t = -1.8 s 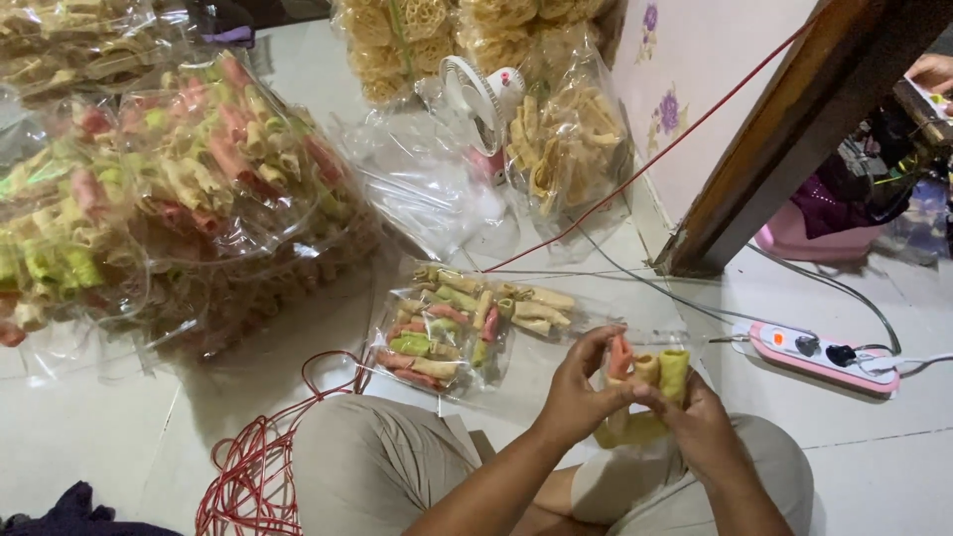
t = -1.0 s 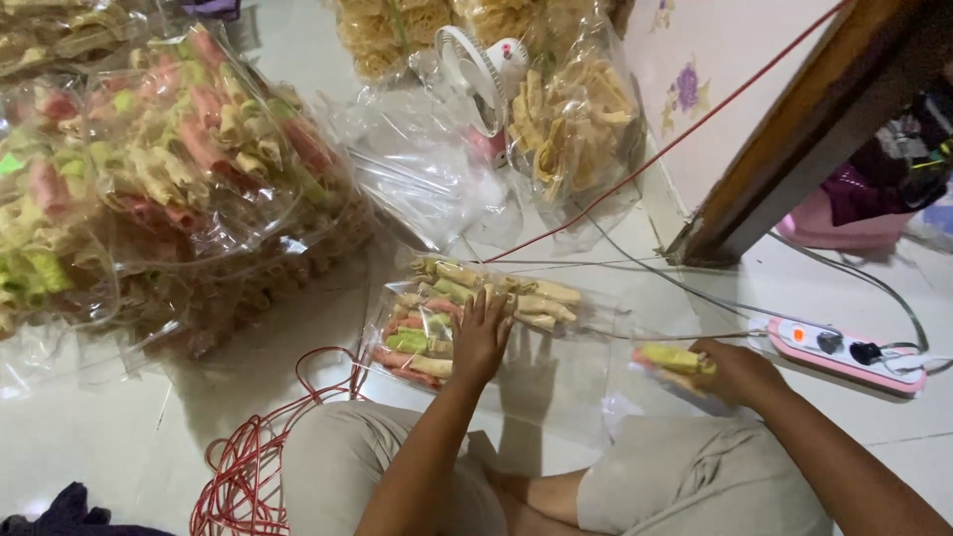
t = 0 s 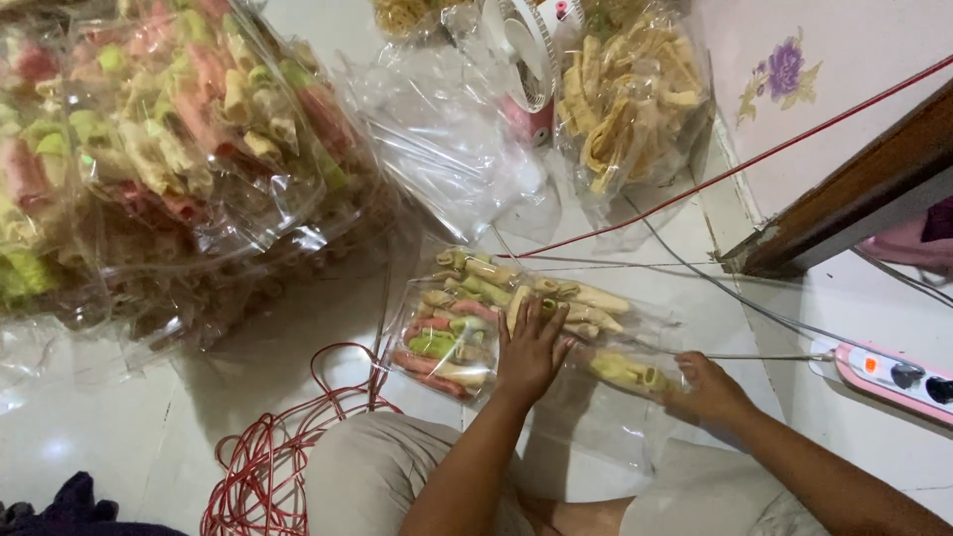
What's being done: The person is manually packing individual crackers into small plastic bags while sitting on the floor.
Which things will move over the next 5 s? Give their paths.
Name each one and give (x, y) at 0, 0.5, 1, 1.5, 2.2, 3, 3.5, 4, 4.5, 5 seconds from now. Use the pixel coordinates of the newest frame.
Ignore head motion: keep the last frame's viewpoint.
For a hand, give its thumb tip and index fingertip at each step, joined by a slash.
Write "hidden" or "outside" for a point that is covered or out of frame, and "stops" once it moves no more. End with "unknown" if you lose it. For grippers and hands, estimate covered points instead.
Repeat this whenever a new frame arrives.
small packet of pink, cream and green crackers: (622, 371) (611, 364) hidden hidden hidden (591, 360) stops
small packet of green and pink crackers: hidden (696, 377) (696, 377) (696, 377) (696, 377) (706, 395) (720, 489) (721, 439) (774, 374) (666, 387)
left hand: (574, 339)/(569, 307) (597, 355)/(592, 317) (608, 377)/(607, 334) (608, 382)/(597, 334) (607, 383)/(602, 338) (645, 411)/(628, 354) (714, 482)/(692, 421) (725, 435)/(713, 360) (605, 344)/(600, 312) (554, 348)/(549, 319)
right hand: (654, 401)/(673, 357) (620, 375)/(639, 354) (616, 372)/(636, 349) (612, 389)/(622, 348) (617, 382)/(615, 351) (729, 410)/(706, 353) (699, 477)/(695, 419) (712, 432)/(701, 386) (772, 408)/(771, 361) (680, 413)/(672, 374)

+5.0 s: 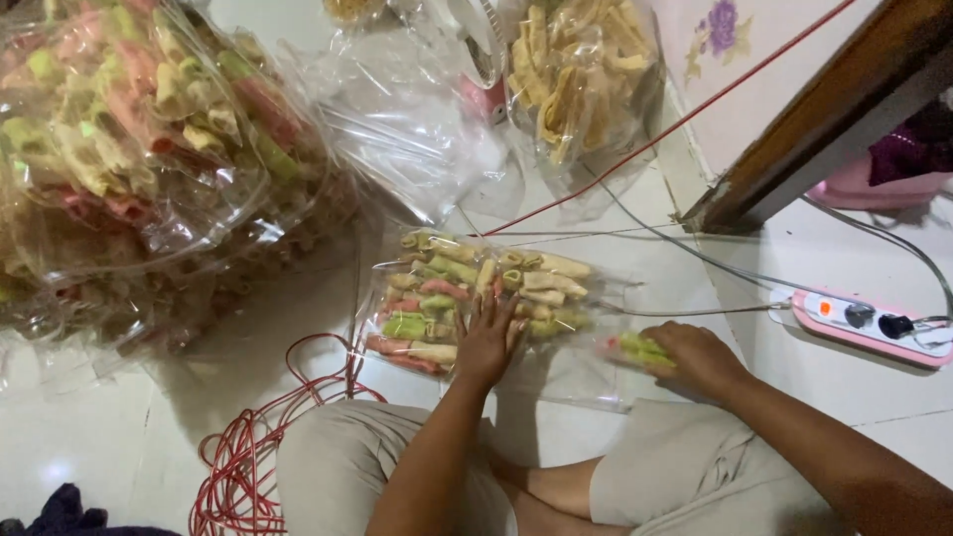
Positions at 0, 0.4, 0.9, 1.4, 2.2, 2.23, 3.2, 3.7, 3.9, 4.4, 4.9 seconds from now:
small packet of green and pink crackers: (637, 351) (662, 353) (621, 359) (615, 372) (610, 354) (612, 357) (593, 350) (580, 351) (570, 370) (559, 359) (559, 359)
left hand: (526, 323)/(520, 295) (567, 371)/(559, 328) (545, 337)/(539, 307) (557, 355)/(551, 322) (542, 340)/(540, 335) (542, 338)/(540, 334) (551, 350)/(541, 337) (554, 347)/(552, 343) (543, 339)/(537, 324) (523, 325)/(511, 295) (553, 336)/(545, 299)
right hand: (654, 376)/(645, 339) (674, 376)/(671, 339) (636, 377)/(629, 338) (619, 379)/(629, 363) (635, 377)/(622, 331) (642, 381)/(626, 334) (636, 359)/(624, 336) (615, 360)/(605, 334) (609, 379)/(610, 351) (596, 369)/(600, 357) (585, 377)/(612, 325)

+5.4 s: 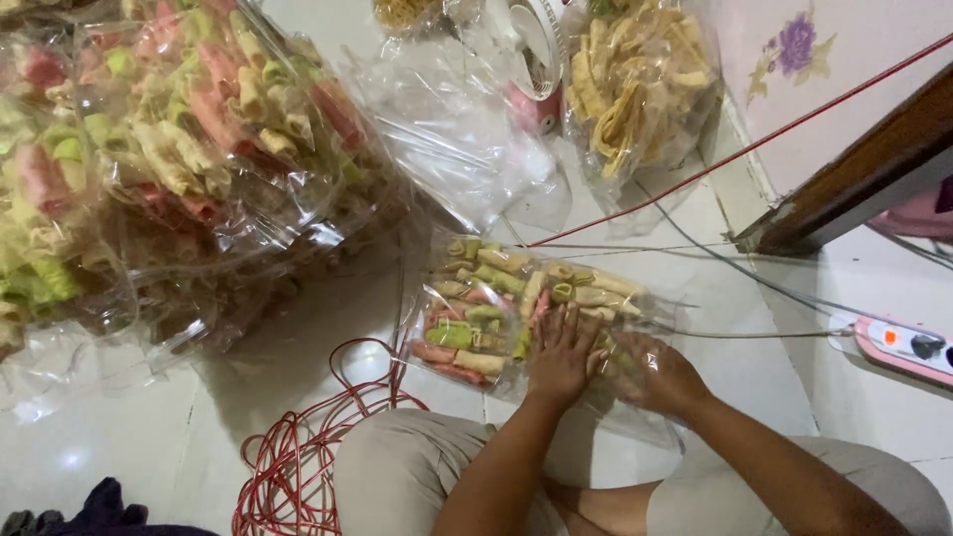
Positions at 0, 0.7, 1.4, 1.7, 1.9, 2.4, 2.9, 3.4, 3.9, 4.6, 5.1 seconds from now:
large clear bag of cracker packets: (536, 325) (538, 323) (535, 327) (532, 323) (531, 326) (520, 338) (529, 317) (526, 316) stops
small packet of green and pink crackers: (614, 368) (610, 364) (608, 358) (604, 347) (609, 350) (595, 357) stops
left hand: (606, 356)/(599, 321) (612, 364)/(608, 325) (587, 342)/(579, 307) (597, 358)/(590, 321) (595, 358)/(588, 321) (586, 372)/(572, 332) (581, 356)/(560, 320) (587, 342)/(572, 307) (607, 348)/(602, 312) (568, 315)/(559, 280) (572, 350)/(551, 305)
right hand: (613, 391)/(627, 353) (614, 384)/(616, 330) (613, 383)/(605, 336) (614, 369)/(612, 320) (636, 378)/(634, 321) (637, 371)/(615, 331) (622, 368)/(634, 320) (630, 360)/(624, 321) (624, 334)/(613, 325) (634, 355)/(629, 343) (611, 369)/(607, 343)

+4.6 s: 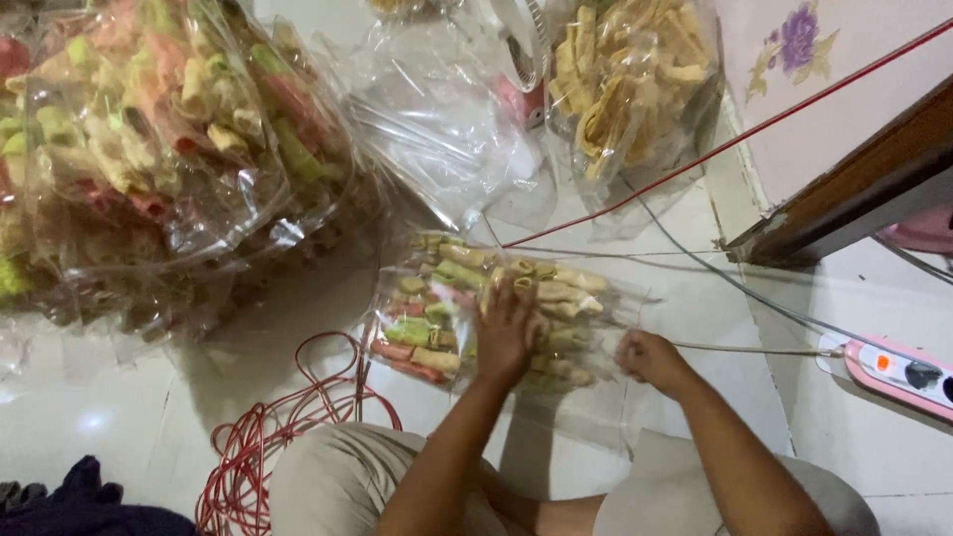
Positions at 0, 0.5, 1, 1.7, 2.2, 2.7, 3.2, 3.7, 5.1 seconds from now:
small packet of green, pink and cream crackers: hidden (663, 353) (663, 353) (671, 360) outside outside outside outside (678, 439)
left hand: (543, 320)/(536, 283) (544, 356)/(527, 308) (533, 369)/(539, 318) (562, 373)/(552, 317) (643, 434)/(611, 350) (662, 513)/(627, 393) (671, 501)/(654, 413) (664, 443)/(652, 387) (539, 357)/(532, 325)
right hand: (617, 361)/(614, 347) (591, 374)/(590, 347) (589, 368)/(595, 353) (668, 334)/(703, 308) (642, 434)/(676, 375) (662, 491)/(667, 448) (691, 495)/(675, 454) (709, 440)/(730, 371) (699, 417)/(684, 398)

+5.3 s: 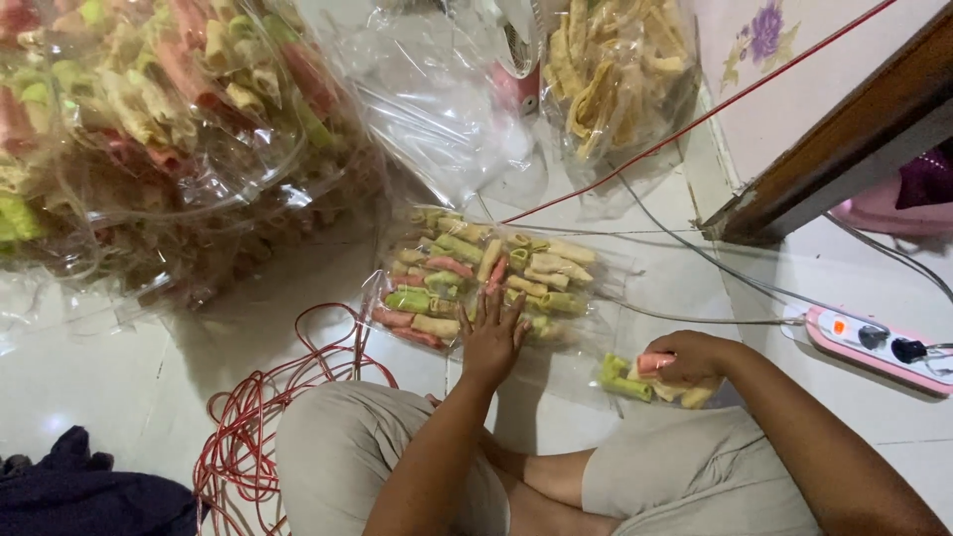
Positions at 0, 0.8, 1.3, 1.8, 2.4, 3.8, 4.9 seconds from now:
small packet of green, pink and cream crackers: (655, 378) (600, 358) (588, 355) (565, 353) (531, 350) (554, 356) (554, 356)
left hand: (530, 322)/(524, 294) (532, 321)/(526, 294) (562, 347)/(559, 309) (572, 357)/(583, 336) (579, 364)/(586, 338) (554, 338)/(548, 306) (555, 339)/(549, 306)
right hand: (663, 387)/(647, 373) (616, 366)/(604, 337) (627, 387)/(628, 353) (591, 362)/(582, 350) (590, 373)/(581, 369) (601, 323)/(596, 311) (622, 313)/(619, 294)

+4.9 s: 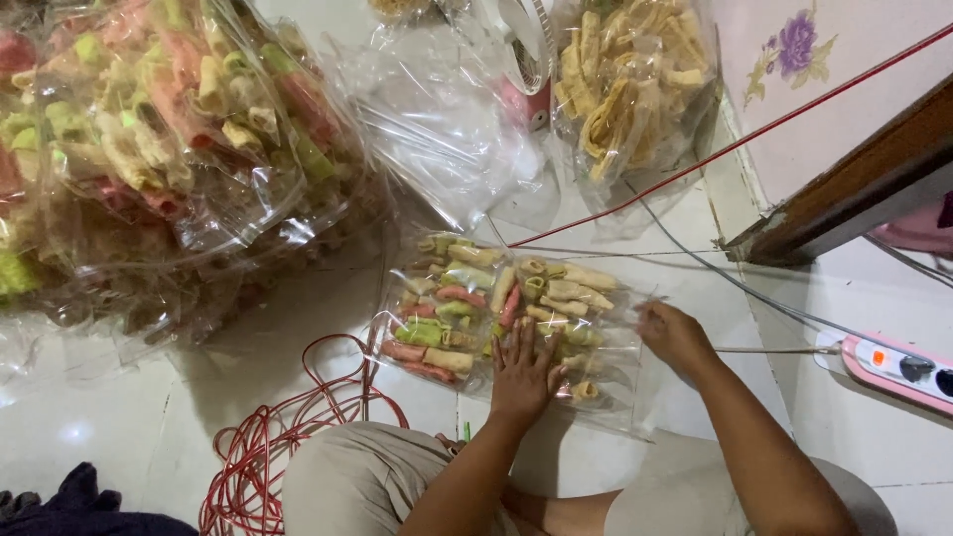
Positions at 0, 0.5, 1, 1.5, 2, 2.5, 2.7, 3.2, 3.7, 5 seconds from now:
small packet of cream, green and pink crackers: hidden hidden (651, 336) (659, 339) (664, 408) (666, 401) (672, 403) (698, 382) (767, 337) (685, 383)
left hand: (567, 369)/(560, 332) (565, 367)/(561, 331) (568, 365)/(563, 327) (564, 368)/(561, 332) (647, 407)/(638, 335) (675, 427)/(658, 355) (661, 404)/(660, 364) (683, 428)/(658, 365) (645, 391)/(642, 339) (548, 392)/(557, 344)
right hand: (638, 337)/(634, 316) (629, 332)/(631, 321) (673, 356)/(664, 342) (693, 351)/(683, 312) (694, 424)/(657, 390) (666, 419)/(648, 382) (665, 420)/(648, 388) (724, 384)/(698, 357) (779, 346)/(773, 323) (682, 389)/(666, 373)

